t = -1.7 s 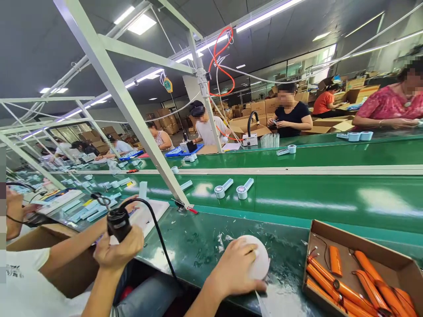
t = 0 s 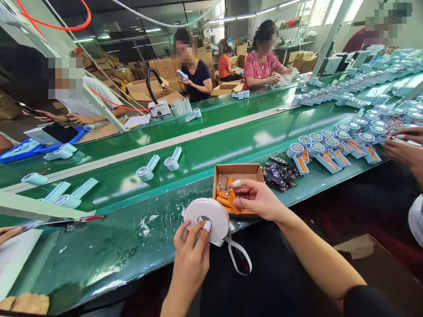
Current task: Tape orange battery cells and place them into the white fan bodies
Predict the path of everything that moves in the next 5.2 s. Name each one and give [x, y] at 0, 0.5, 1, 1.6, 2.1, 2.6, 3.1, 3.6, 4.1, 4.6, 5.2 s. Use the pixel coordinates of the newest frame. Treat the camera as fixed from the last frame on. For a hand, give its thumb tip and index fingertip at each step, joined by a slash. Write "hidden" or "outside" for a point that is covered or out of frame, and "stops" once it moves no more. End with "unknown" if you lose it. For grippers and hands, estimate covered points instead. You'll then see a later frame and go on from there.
white tape roll: [206, 221] [210, 220] [178, 230] [177, 228] [177, 228] [177, 228] [177, 228] [167, 236] [173, 216] [201, 224] [214, 222]
orange battery cell: [228, 201] [238, 202] [317, 157] [284, 187] [238, 150] [216, 153] [226, 150] [242, 145] stops
orange battery cell: hidden hidden hidden hidden hidden hidden hidden hidden hidden [238, 179] [233, 204]
white fan body: [173, 159] [173, 159] [173, 159] [183, 150] [212, 158] [210, 156] [212, 151] [235, 147] stops
left hand: [203, 239]/[208, 230] [196, 241]/[213, 229] [179, 255]/[185, 242] [192, 159]/[188, 156] [209, 165]/[209, 164] [212, 153]/[210, 153] [216, 150]/[214, 147] [170, 258]/[170, 244] [188, 228]/[179, 215] [199, 240]/[204, 230] [205, 237]/[216, 229]
right hand: [233, 203]/[229, 189] [232, 211]/[227, 198] [316, 161]/[325, 151] [287, 191]/[291, 180] [237, 157]/[238, 147] [220, 159]/[216, 158] [219, 151]/[216, 152] [292, 236]/[286, 230] [231, 244]/[232, 243] [237, 179]/[239, 169] [235, 216]/[231, 200]

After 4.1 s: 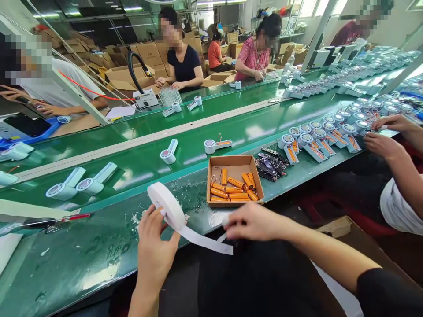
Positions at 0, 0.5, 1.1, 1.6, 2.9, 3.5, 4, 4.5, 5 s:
white tape roll: [166, 206] [196, 213] [209, 210] [221, 216] [167, 210] [167, 210] [167, 210] [168, 213] [177, 197]
orange battery cell: hidden [233, 166] [228, 191] [252, 176] [212, 132] [208, 146] [209, 142] [211, 137] [211, 137]
white fan body: [169, 151] [169, 151] [169, 151] [169, 151] [200, 151] [200, 148] [204, 147] [205, 141] [205, 141]
left hand: [182, 218]/[172, 206] [194, 230]/[198, 219] [200, 226]/[211, 218] [219, 232]/[220, 223] [200, 160]/[200, 159] [206, 146]/[203, 146] [208, 143]/[203, 143] [182, 204]/[179, 191] [191, 216]/[179, 205]
right hand: [226, 231]/[226, 230] [231, 168]/[232, 159] [230, 203]/[225, 189] [255, 176]/[253, 172] [217, 144]/[217, 131] [212, 154]/[209, 149] [211, 153]/[211, 152] [265, 178]/[261, 182] [214, 259]/[218, 261]

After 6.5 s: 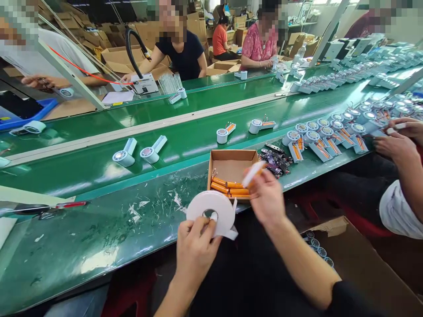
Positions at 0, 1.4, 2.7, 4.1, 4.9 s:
white tape roll: [211, 214] [153, 182] [153, 182] hidden hidden
orange battery cell: [254, 173] [213, 135] [224, 140] [255, 121] hidden
white fan body: [153, 150] [204, 143] [214, 144] [254, 123] [261, 122]
left hand: [210, 227]/[210, 219] [205, 152]/[203, 151] [214, 137]/[213, 137] [251, 128]/[250, 126] [257, 128]/[258, 125]
right hand: [257, 175]/[259, 168] [211, 139]/[211, 133] [222, 137]/[225, 140] [255, 119]/[256, 124] unknown

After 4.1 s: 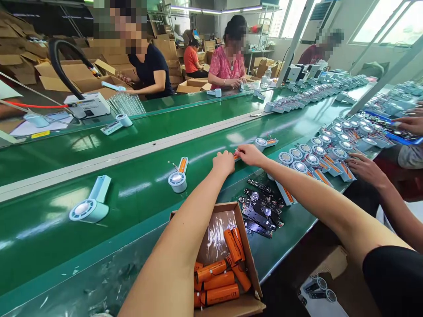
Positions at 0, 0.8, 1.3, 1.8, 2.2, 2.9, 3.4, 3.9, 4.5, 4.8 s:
orange battery cell: [237, 156] hidden hidden [254, 159] [299, 156] stops
orange battery cell: hidden hidden hidden hidden hidden hidden [211, 278] [194, 293] outside outside
white fan body: [235, 158] [243, 155] [239, 156] [247, 161] [289, 159] stops
left hand: [233, 163]/[231, 159] [239, 161]/[240, 156] [243, 169]/[238, 155] outside outside outside outside outside outside outside

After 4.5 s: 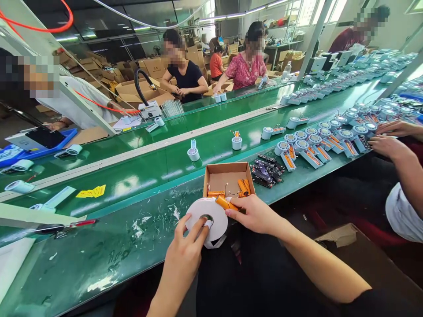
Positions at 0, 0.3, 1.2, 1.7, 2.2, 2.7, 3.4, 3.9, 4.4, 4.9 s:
white tape roll: [206, 219] [208, 217] [162, 221] [149, 218] [149, 218] [149, 218] [149, 218] [149, 218] [151, 236] [163, 223]
orange battery cell: [226, 204] [231, 207] [307, 171] [281, 167] [258, 162] [223, 144] [229, 147] stops
white fan body: [193, 151] [193, 151] [193, 151] [192, 142] [216, 156] [217, 150] [224, 148] [220, 154] [207, 155] [220, 147]
left hand: [193, 236]/[208, 227] [192, 235]/[208, 226] [163, 233]/[161, 222] [213, 149]/[207, 147] [219, 162]/[216, 160] [219, 156]/[217, 154] [226, 151]/[223, 151] [228, 147]/[224, 146] [164, 257]/[166, 240] [179, 235]/[173, 229]
right hand: [227, 209]/[232, 213] [230, 212]/[227, 209] [311, 173]/[315, 164] unknown

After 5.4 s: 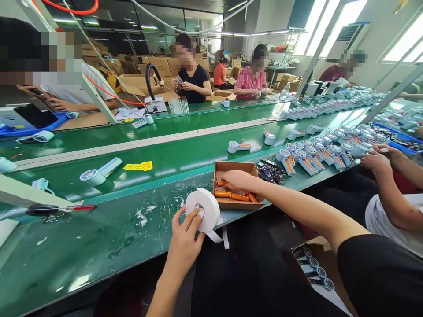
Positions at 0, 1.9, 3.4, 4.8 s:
white tape roll: [202, 210] [152, 239] [152, 239] [156, 238]
orange battery cell: [222, 182] hidden hidden [235, 153]
white fan body: [100, 172] [200, 147] [213, 155] [227, 151]
yellow sticker sheet: [132, 166] [132, 166] [167, 159] [138, 209]
left hand: [200, 226]/[204, 217] [191, 156]/[192, 156] [172, 164]/[168, 153] [149, 238]/[149, 221]

